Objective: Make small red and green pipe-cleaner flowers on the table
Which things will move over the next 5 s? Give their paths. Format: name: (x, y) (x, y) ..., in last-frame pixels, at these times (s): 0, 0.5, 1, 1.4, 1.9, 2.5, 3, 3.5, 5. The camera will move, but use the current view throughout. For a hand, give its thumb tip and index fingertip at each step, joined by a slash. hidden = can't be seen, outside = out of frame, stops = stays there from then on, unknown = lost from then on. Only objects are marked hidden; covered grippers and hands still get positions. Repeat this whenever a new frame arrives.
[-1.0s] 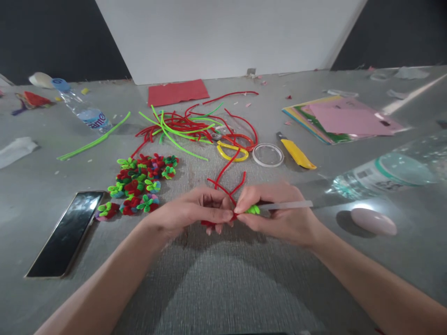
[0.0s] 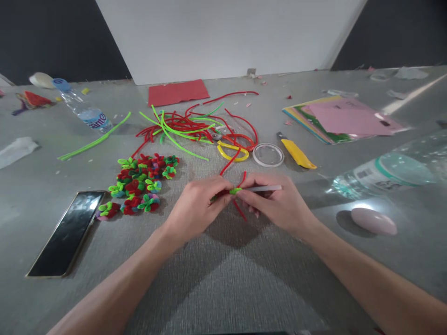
white stick wrapped with red and green pipe cleaners: (230, 192) (228, 208) (235, 193) (234, 202) (236, 200) (235, 207) (235, 193) (236, 191) (236, 205)
left hand: (231, 195)/(234, 198) (237, 215)/(226, 219) (233, 198)/(231, 202) (239, 205)/(231, 216) (239, 205)/(232, 216) (239, 212)/(228, 223) (233, 187)/(228, 211) (235, 191)/(220, 210) (232, 187)/(228, 199)
right hand: (235, 194)/(241, 200) (234, 209)/(240, 214) (235, 195)/(243, 205) (238, 203)/(243, 215) (240, 202)/(245, 212) (240, 208)/(243, 215) (247, 182)/(260, 199) (248, 177)/(262, 196) (245, 185)/(266, 203)

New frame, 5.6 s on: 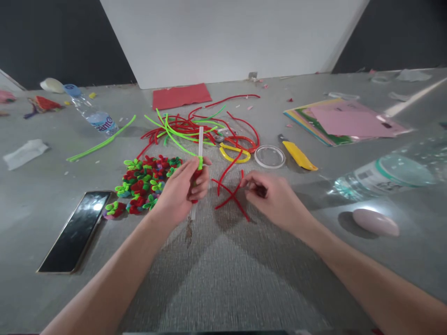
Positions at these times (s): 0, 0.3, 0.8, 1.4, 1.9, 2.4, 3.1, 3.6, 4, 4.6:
white stick wrapped with red and green pipe cleaners: (197, 177) (195, 174) (204, 178) (211, 181) (213, 184) (212, 185) (221, 189) (224, 197) (221, 190) (227, 199)
short red pipe cleaner: (233, 196) (231, 197) (241, 185) (248, 170) (240, 184) (238, 188) (246, 187) (242, 197) (235, 189) (241, 199)
left hand: (204, 158)/(210, 165) (196, 154)/(205, 167) (206, 163)/(220, 168) (217, 167)/(224, 178) (217, 180)/(215, 193) (220, 182)/(221, 194) (231, 185)/(227, 200) (229, 203)/(226, 208) (229, 188)/(225, 201) (228, 204)/(222, 211)
right hand: (247, 194)/(244, 194) (235, 203)/(235, 201) (248, 191)/(249, 193) (256, 171)/(251, 182) (246, 184)/(245, 195) (244, 188)/(245, 200) (248, 187)/(246, 196) (244, 193)/(248, 203) (238, 195)/(239, 206) (242, 198)/(248, 209)

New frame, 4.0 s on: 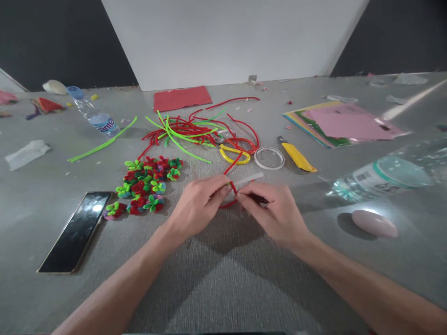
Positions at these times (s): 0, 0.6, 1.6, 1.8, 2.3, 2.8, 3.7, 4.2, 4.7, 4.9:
white stick wrapped with red and green pipe cleaners: (221, 191) (227, 200) (226, 194) (227, 196) (227, 203) (228, 206) (223, 189) (229, 196) (226, 198) (224, 199)
short red pipe cleaner: (235, 190) (240, 200) (239, 190) (238, 196) (239, 203) (239, 209) (235, 185) (241, 197) (237, 198) (236, 197)
left hand: (229, 189)/(225, 202) (228, 205)/(222, 212) (233, 192)/(235, 198) (233, 197)/(235, 203) (231, 206)/(228, 210) (231, 210)/(225, 215) (224, 190)/(234, 183) (232, 196)/(242, 193) (226, 201)/(234, 200) (224, 199)/(232, 193)
right hand: (238, 195)/(239, 207) (241, 199)/(248, 210) (242, 192)/(239, 196) (240, 193)/(242, 198) (242, 197)/(250, 209) (243, 205)/(244, 216) (249, 192)/(242, 199) (245, 194)/(242, 201) (246, 195)/(245, 202) (245, 192)/(248, 200)

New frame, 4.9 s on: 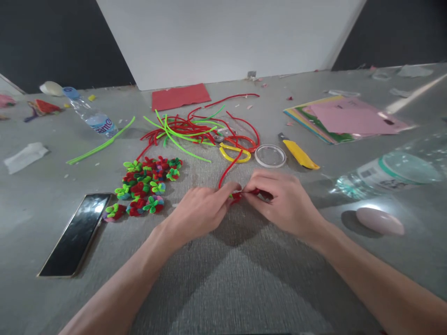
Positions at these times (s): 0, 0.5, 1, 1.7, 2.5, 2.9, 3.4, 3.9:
short red pipe cleaner: (237, 196) (236, 187) (238, 188) (237, 203) (234, 189) (235, 191) (235, 192) (235, 198)
left hand: (224, 198)/(233, 193) (222, 195)/(235, 185) (228, 191)/(242, 187) (225, 206)/(234, 210) (227, 191)/(238, 200) (229, 192)/(236, 203) (229, 194)/(234, 208) (232, 197)/(241, 205)
right hand: (246, 191)/(249, 199) (248, 191)/(244, 198) (246, 190)/(243, 195) (247, 197)/(243, 205) (246, 191)/(241, 198) (248, 189)/(244, 199) (242, 194)/(243, 194) (242, 199)/(242, 198)

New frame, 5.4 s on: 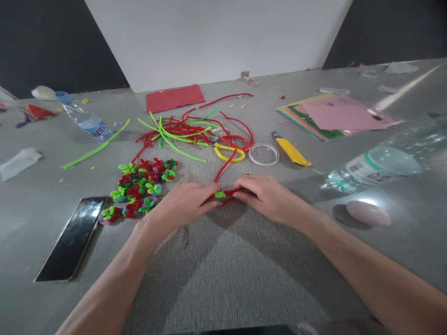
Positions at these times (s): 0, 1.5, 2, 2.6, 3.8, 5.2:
right hand: (233, 194)/(236, 198) (238, 194)/(236, 189) (241, 193)/(239, 195) (239, 195)/(237, 198) (231, 198)/(232, 199) (238, 197)/(233, 195)

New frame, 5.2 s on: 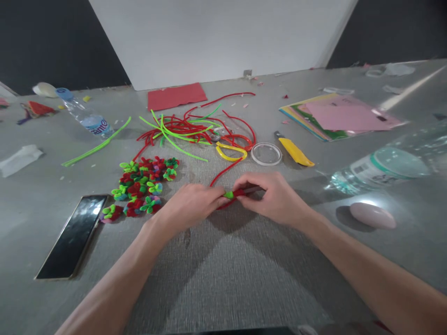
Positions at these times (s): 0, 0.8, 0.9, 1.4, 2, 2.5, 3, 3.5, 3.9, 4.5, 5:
white stick wrapped with red and green pipe cleaners: (222, 195) (224, 187) (225, 185) (231, 188) (219, 188) (220, 178) (220, 182) (230, 178) (223, 185) (218, 183) (225, 192)
short red pipe cleaner: (238, 193) (242, 184) (243, 182) (249, 187) (236, 186) (239, 179) (237, 182) (247, 177) (241, 182) (235, 182) (238, 189)
left hand: (226, 198)/(214, 203) (221, 195)/(219, 186) (218, 191)/(216, 185) (219, 193)/(220, 189) (218, 189)/(222, 188) (210, 183)/(213, 179) (210, 182)/(214, 184) (212, 181)/(214, 179) (216, 188)/(211, 189) (217, 187)/(210, 185) (227, 196)/(218, 196)
right hand: (241, 197)/(236, 195) (243, 188)/(243, 187) (243, 187)/(245, 185) (238, 190)/(238, 191) (239, 189)/(241, 190) (244, 181)/(243, 183) (241, 184)/(240, 185) (246, 182)/(241, 177) (236, 186)/(237, 189) (240, 183)/(240, 185) (233, 191)/(233, 194)

